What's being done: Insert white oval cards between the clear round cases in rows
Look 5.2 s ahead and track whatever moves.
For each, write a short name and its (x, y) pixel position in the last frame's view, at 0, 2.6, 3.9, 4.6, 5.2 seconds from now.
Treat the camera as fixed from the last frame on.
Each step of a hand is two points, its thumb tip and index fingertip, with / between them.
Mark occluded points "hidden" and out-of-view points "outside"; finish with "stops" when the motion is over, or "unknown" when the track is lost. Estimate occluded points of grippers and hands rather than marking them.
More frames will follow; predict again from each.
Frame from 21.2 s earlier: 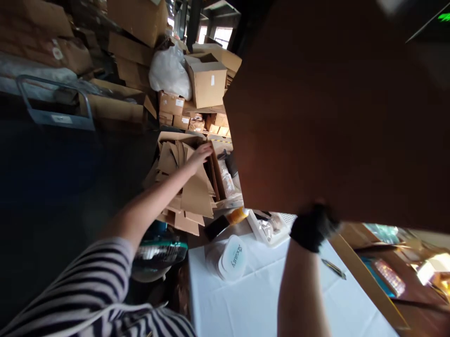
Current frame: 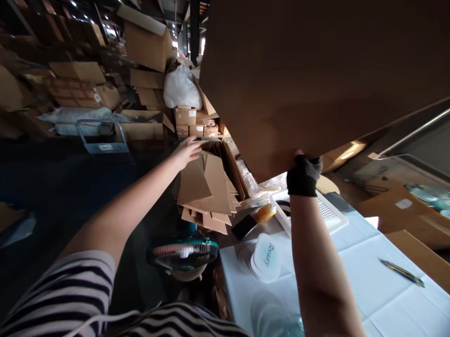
large brown cardboard sheet: (309, 75) (233, 168) stops
left hand: (202, 141)/(199, 136) (167, 253)/(163, 255) (281, 325)/(281, 314) unknown
right hand: (295, 152)/(300, 145) (244, 200)/(249, 194) outside outside outside

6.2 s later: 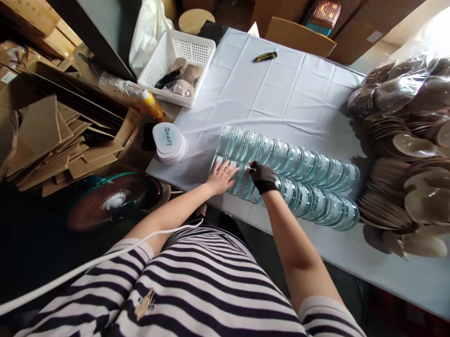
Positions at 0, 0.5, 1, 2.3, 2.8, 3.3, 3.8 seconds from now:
left hand: (233, 181)/(239, 169) (235, 182)/(240, 170) (234, 182)/(239, 170) (249, 193)/(255, 179) (260, 196)/(266, 182) stops
right hand: (245, 172)/(245, 168) (244, 169)/(243, 166) (245, 168)/(242, 166) (251, 199)/(249, 197) (272, 181)/(271, 176) (272, 181)/(268, 180) (255, 216)/(249, 213)

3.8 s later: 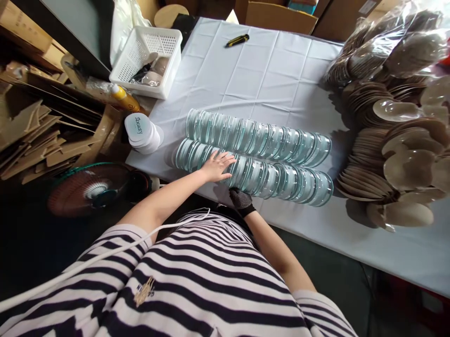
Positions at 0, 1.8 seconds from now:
left hand: (231, 175)/(236, 161) (260, 185)/(265, 172)
right hand: (230, 195)/(227, 195) (269, 164)/(268, 164)

